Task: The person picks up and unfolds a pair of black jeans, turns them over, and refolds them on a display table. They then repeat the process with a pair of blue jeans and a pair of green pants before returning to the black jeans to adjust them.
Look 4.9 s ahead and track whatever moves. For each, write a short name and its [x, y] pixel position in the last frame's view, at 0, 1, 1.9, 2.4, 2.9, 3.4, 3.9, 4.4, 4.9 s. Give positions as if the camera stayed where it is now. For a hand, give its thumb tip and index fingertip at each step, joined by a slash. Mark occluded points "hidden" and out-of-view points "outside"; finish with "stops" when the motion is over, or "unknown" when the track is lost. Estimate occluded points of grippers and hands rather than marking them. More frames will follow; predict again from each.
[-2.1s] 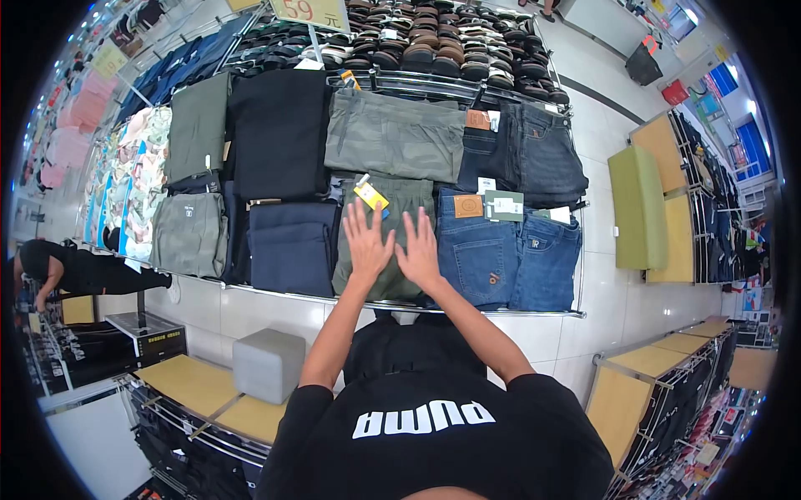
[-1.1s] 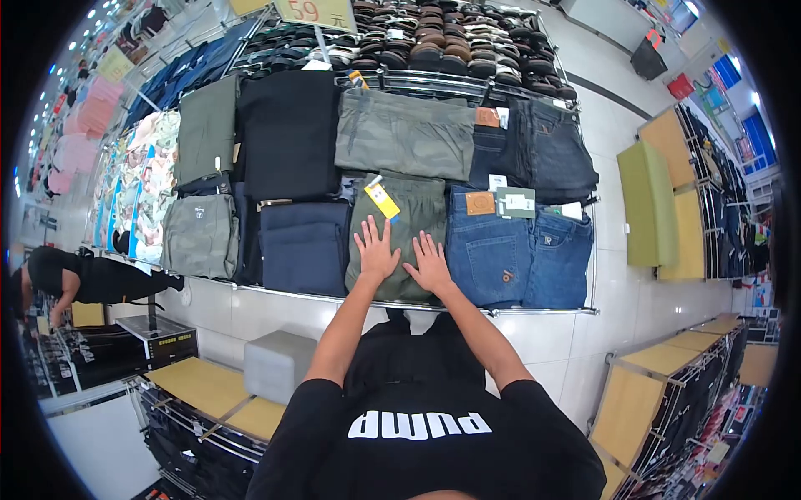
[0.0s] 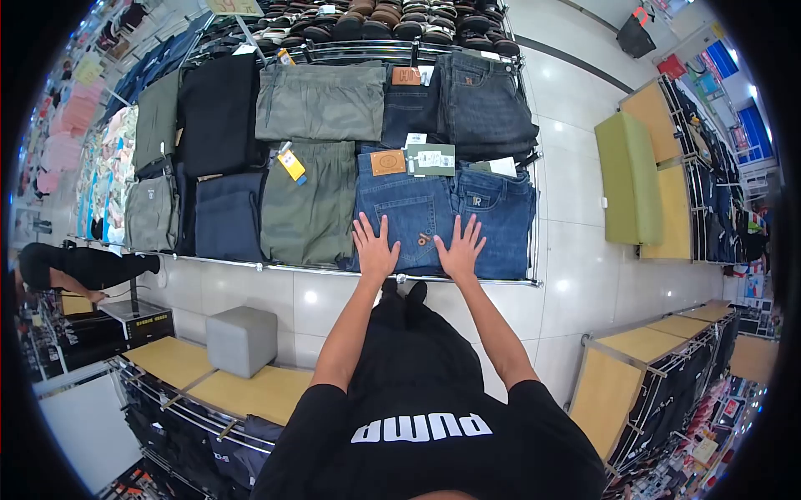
left hand: [397, 243]/[383, 215] [469, 233]/[459, 211] [503, 243]/[492, 228] [506, 187]/[500, 180] [520, 128]/[503, 117] [519, 132]/[501, 119] [475, 93]/[473, 94] [416, 72]/[398, 63] [410, 93]/[393, 78]
right hand: [434, 239]/[458, 216] [468, 236]/[478, 208] [515, 239]/[507, 220] [516, 206]/[508, 180] [552, 215]/[538, 204] [532, 102]/[525, 95] [430, 68]/[418, 55] [421, 78]/[412, 72] [429, 74]/[423, 71]

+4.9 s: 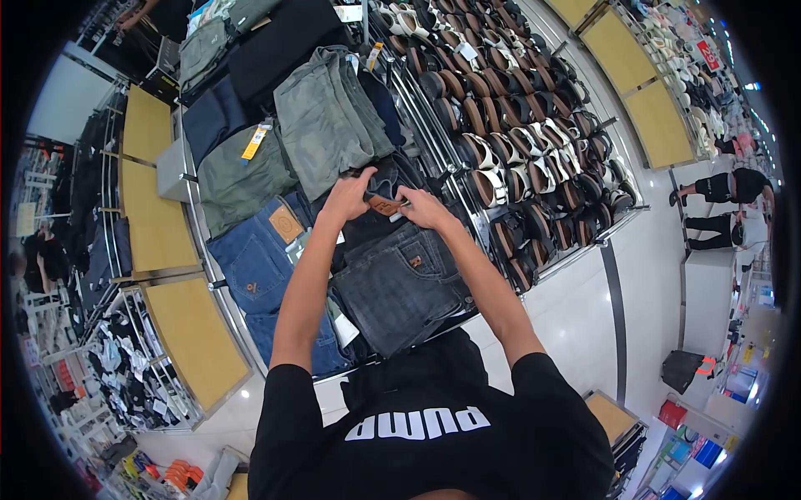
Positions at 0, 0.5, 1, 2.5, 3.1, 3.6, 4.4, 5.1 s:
dark navy jeans with brown leather patch: [368, 217] [373, 219] [369, 216] [373, 215] [366, 223] [369, 208] [356, 206] [356, 206]
left hand: [365, 204]/[374, 176] [371, 196]/[371, 182] [351, 182]/[353, 169] [372, 226]/[376, 217] [334, 214]/[324, 194] [355, 203]/[345, 182] [383, 239]/[377, 221] [412, 241]/[412, 231]
right hand: [401, 211]/[401, 201] [401, 214]/[412, 194] [405, 220]/[415, 202] [416, 226]/[418, 221] [430, 211]/[436, 205] [388, 201]/[399, 193] [367, 162]/[377, 141] [500, 264]/[505, 257]

